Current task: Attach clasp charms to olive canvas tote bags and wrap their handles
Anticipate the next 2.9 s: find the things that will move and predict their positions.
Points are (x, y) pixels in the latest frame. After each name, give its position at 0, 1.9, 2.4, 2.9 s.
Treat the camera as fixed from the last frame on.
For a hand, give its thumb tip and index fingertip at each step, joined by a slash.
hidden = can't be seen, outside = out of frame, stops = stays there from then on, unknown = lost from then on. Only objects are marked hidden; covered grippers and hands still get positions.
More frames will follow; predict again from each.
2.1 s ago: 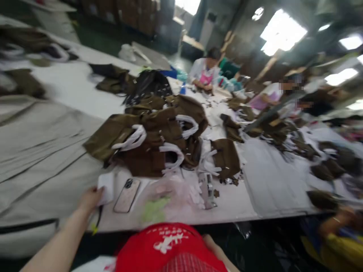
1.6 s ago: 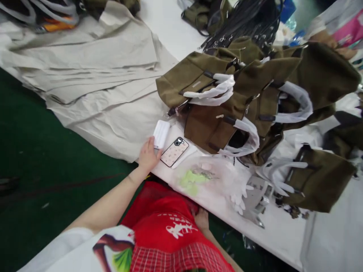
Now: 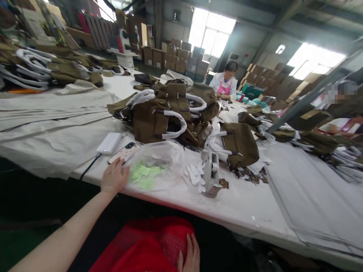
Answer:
olive canvas tote bag with white-wrapped handles: (153, 122) (131, 170) (114, 235) (104, 231)
left hand: (128, 166)/(124, 159) (69, 190)/(66, 170) (16, 236)/(89, 215) (81, 211)/(85, 212)
right hand: (184, 250)/(190, 236) (95, 54)/(114, 69) (53, 243)/(70, 207) outside

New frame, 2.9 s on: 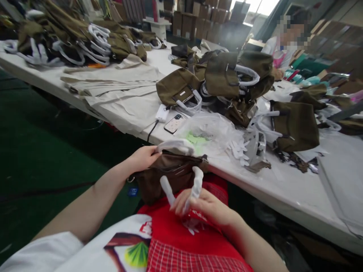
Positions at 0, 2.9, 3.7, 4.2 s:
olive canvas tote bag with white-wrapped handles: (169, 174) (173, 184) (168, 183) (162, 178)
left hand: (163, 154)/(162, 157) (176, 160)/(176, 158) (174, 156)/(172, 157) (166, 148)/(164, 151)
right hand: (192, 199)/(179, 211) (181, 165)/(180, 164) (177, 169)/(175, 170) (163, 176)/(168, 178)

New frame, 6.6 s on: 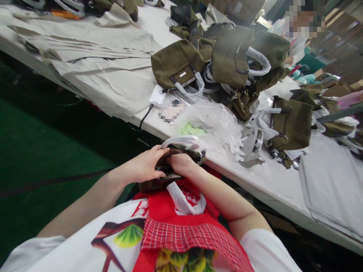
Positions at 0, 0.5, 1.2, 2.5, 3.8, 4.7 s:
olive canvas tote bag with white-wrapped handles: (166, 171) (172, 168) (172, 165) (183, 173) (195, 170) (200, 169)
left hand: (164, 174)/(171, 151) (168, 172)/(177, 152) (171, 168)/(174, 152) (178, 161)/(179, 161) (194, 161)/(192, 161) (193, 157)/(199, 148)
right hand: (169, 163)/(170, 167) (180, 162)/(183, 162) (175, 159)/(179, 161) (179, 163)/(176, 166) (252, 180)/(248, 179) (266, 192)/(263, 192)

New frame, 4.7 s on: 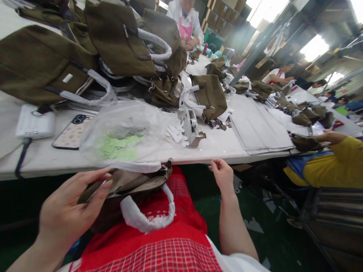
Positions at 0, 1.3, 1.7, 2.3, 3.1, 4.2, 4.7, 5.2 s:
olive canvas tote bag with white-wrapped handles: (126, 193) (115, 197) (115, 199) (123, 195) (113, 190) (132, 191) (120, 199) (119, 199)
left hand: (109, 186)/(110, 171) (47, 203)/(77, 205) (58, 192)/(82, 195) (101, 182)/(109, 194) (105, 204)/(108, 214) (120, 196)/(121, 199) (108, 193)/(109, 196) (109, 192)/(110, 195)

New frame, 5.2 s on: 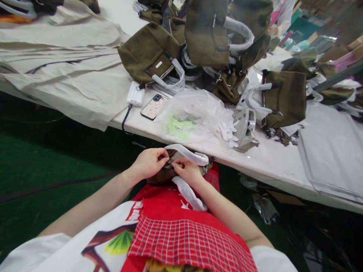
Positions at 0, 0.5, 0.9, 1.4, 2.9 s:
left hand: (168, 159)/(167, 162) (167, 160)/(166, 161) (166, 160)/(166, 162) (165, 160)/(165, 162) (158, 162)/(166, 163)
right hand: (173, 165)/(171, 168) (172, 166)/(169, 169) (171, 167)/(169, 171) (168, 169)/(166, 173) (167, 165)/(164, 166)

